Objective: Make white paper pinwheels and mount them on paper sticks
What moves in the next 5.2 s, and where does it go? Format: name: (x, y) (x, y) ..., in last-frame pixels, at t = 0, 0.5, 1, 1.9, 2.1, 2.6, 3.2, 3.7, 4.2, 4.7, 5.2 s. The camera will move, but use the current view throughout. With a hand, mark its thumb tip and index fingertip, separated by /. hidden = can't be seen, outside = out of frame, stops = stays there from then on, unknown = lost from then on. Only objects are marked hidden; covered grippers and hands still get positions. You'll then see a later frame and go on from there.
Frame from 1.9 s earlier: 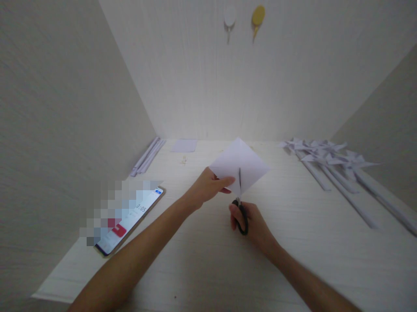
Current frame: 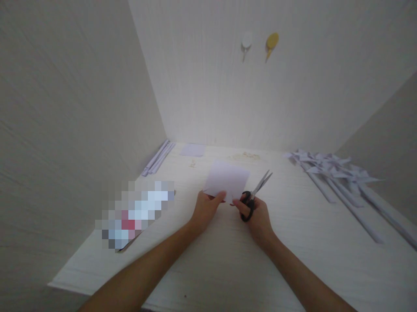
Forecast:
left hand: (227, 192)/(228, 193) (231, 193)/(232, 192) (230, 193)/(231, 199) (232, 193)/(230, 202) (230, 192)/(230, 200) (230, 192)/(226, 204) (230, 195)/(228, 196) (231, 196)/(229, 197) (232, 198)/(231, 199) (232, 199)/(231, 200) (230, 194)/(230, 196)
right hand: (234, 199)/(239, 203) (234, 199)/(239, 202) (231, 201)/(233, 205) (232, 204)/(232, 208) (232, 205)/(231, 207) (232, 201)/(231, 209) (230, 204)/(232, 204) (232, 202)/(235, 203) (231, 201)/(234, 204) (233, 201)/(235, 202) (233, 199)/(235, 206)

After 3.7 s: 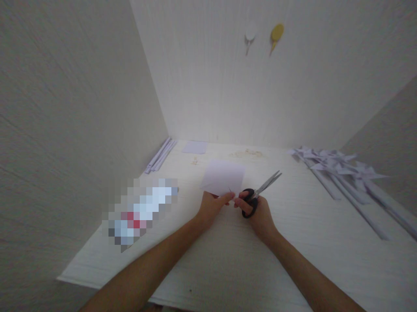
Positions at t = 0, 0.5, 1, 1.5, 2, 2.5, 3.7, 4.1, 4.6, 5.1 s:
white paper square: (223, 179) (225, 180) (225, 181) (226, 183) (223, 181) (204, 173) (203, 173) (203, 173) (202, 171) (225, 180)
black-handled scissors: (256, 194) (256, 193) (257, 193) (257, 193) (256, 193) (245, 199) (236, 210) (236, 210) (235, 209) (255, 195)
left hand: (235, 193)/(232, 194) (236, 195)/(234, 196) (235, 196)/(235, 197) (233, 191)/(234, 193) (233, 192)/(233, 195) (217, 179)/(216, 178) (216, 177)/(218, 180) (217, 178)/(219, 179) (215, 176)/(216, 177) (234, 193)/(231, 202)
right hand: (235, 199)/(238, 200) (234, 198)/(237, 201) (237, 198)/(239, 199) (237, 195)/(239, 203) (236, 196)/(238, 203) (234, 202)/(239, 222) (227, 214)/(244, 234) (227, 213)/(243, 235) (226, 214)/(243, 233) (232, 202)/(243, 205)

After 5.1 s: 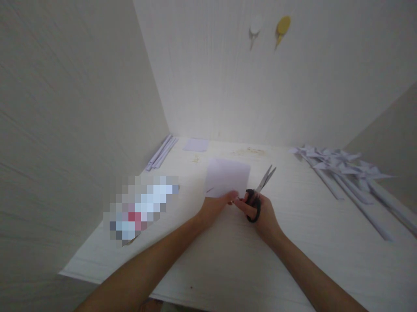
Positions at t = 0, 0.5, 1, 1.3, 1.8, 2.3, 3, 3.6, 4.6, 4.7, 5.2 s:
white paper square: (227, 179) (233, 176) (234, 181) (232, 179) (228, 177) (227, 177) (229, 179) (202, 168) (207, 167) stops
black-handled scissors: (257, 193) (265, 189) (280, 189) (259, 193) (257, 194) (258, 194) (260, 193) (236, 210) stops
left hand: (236, 191)/(232, 200) (225, 182)/(226, 182) (237, 194)/(235, 192) (236, 191)/(234, 190) (234, 190)/(230, 190) (234, 189)/(229, 190) (238, 193)/(234, 195) (214, 173)/(213, 172) (217, 176)/(216, 174) stops
right hand: (234, 201)/(244, 203) (244, 193)/(253, 196) (254, 186)/(260, 191) (237, 199)/(245, 201) (235, 202)/(243, 201) (235, 203)/(244, 201) (237, 197)/(246, 200) (227, 215)/(241, 235) stops

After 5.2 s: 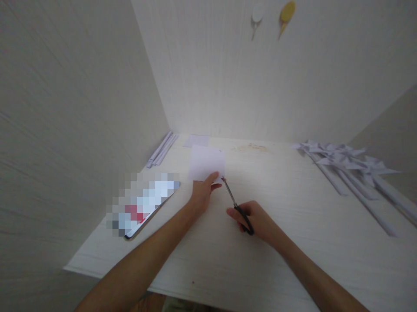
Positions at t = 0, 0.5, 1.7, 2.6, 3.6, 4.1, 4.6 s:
white paper square: (207, 164) (207, 163) (205, 162) (229, 173) (235, 175) (227, 177) (222, 174)
black-handled scissors: (236, 206) (236, 206) (235, 206) (257, 189) (279, 185) (268, 185) (257, 189)
left hand: (218, 172)/(216, 168) (218, 172)/(217, 169) (217, 171)/(215, 169) (237, 186)/(235, 193) (235, 188)/(235, 189) (236, 187)/(233, 191) (233, 183)/(230, 184)
right hand: (226, 209)/(241, 229) (226, 209)/(241, 229) (226, 210)/(241, 229) (238, 194)/(244, 194) (257, 183)/(262, 182) (247, 187)/(251, 186) (235, 199)/(240, 193)

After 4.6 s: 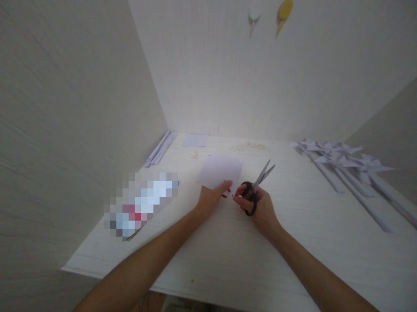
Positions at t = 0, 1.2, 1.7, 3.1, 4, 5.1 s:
white paper square: (220, 173) (225, 175) (225, 176) (202, 166) stops
black-handled scissors: (255, 187) (256, 186) (257, 186) (244, 195) (233, 204) (233, 205)
left hand: (231, 181)/(228, 183) (235, 185)/(233, 191) (235, 186)/(233, 194) (216, 170)/(219, 174) stops
right hand: (234, 198)/(239, 192) (237, 192)/(243, 190) (237, 192)/(243, 190) (234, 197)/(240, 216) (224, 209)/(239, 231) (224, 210)/(239, 231)

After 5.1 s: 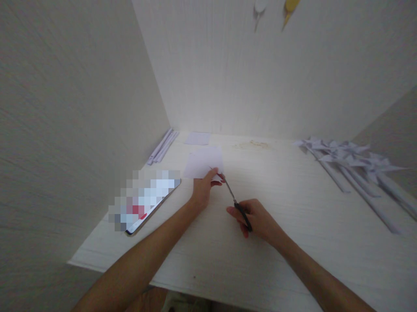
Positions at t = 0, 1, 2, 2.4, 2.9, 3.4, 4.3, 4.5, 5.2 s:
white paper square: (203, 163) (234, 175) (237, 172) (238, 178) (226, 167) (228, 168) (230, 170) stops
black-handled scissors: (236, 204) (260, 188) (285, 184) (285, 183) (259, 189) (258, 190) (260, 188) stops
left hand: (218, 168)/(219, 170) (240, 188)/(238, 183) (235, 181)/(235, 183) (242, 193)/(239, 179) (234, 181)/(231, 178) (236, 182)/(233, 183) (238, 184)/(235, 183) (238, 185)/(236, 183) (239, 188)/(235, 184)
right hand: (227, 208)/(242, 229) (238, 194)/(246, 194) (255, 183)/(265, 184) (258, 179)/(267, 182) (237, 195)/(245, 192) (234, 199)/(244, 193) (238, 191)/(246, 193) stops

